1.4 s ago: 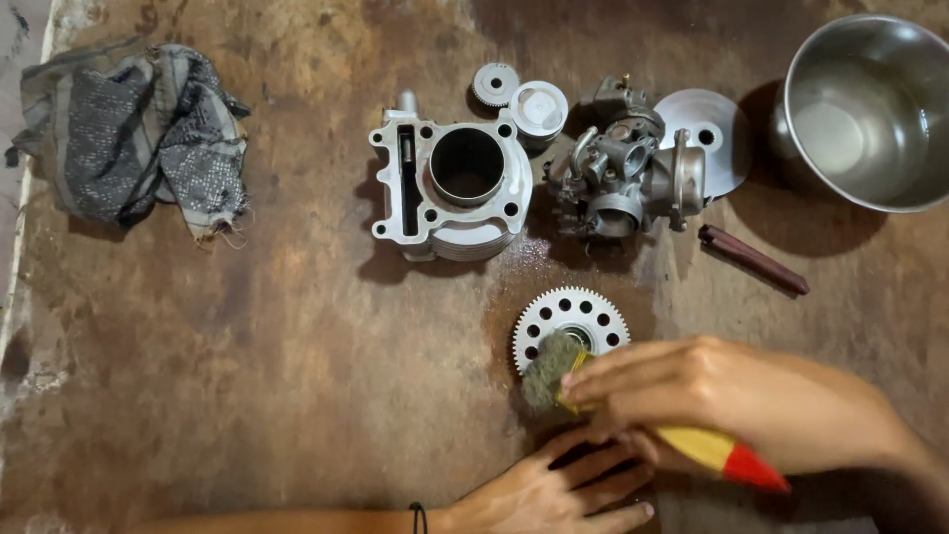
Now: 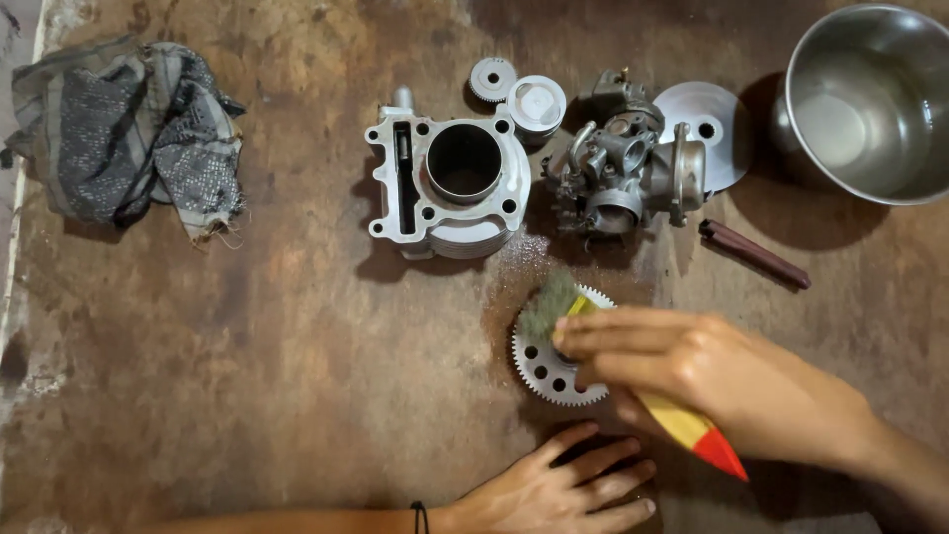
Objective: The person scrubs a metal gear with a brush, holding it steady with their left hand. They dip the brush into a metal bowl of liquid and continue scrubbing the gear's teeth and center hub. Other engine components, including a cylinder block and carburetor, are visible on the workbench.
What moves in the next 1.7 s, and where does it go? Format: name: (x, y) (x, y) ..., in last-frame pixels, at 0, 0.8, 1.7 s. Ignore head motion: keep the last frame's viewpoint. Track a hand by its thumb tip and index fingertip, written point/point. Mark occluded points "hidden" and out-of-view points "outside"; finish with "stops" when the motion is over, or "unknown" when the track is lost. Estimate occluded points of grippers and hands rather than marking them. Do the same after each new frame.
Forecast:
paintbrush with yellow and red handle: (641, 383) (657, 398) (658, 429)
left hand: (599, 525)/(644, 506) (611, 530)/(633, 470) (609, 531)/(634, 469)
right hand: (628, 420)/(588, 392) (639, 417)/(595, 394) (647, 454)/(598, 432)

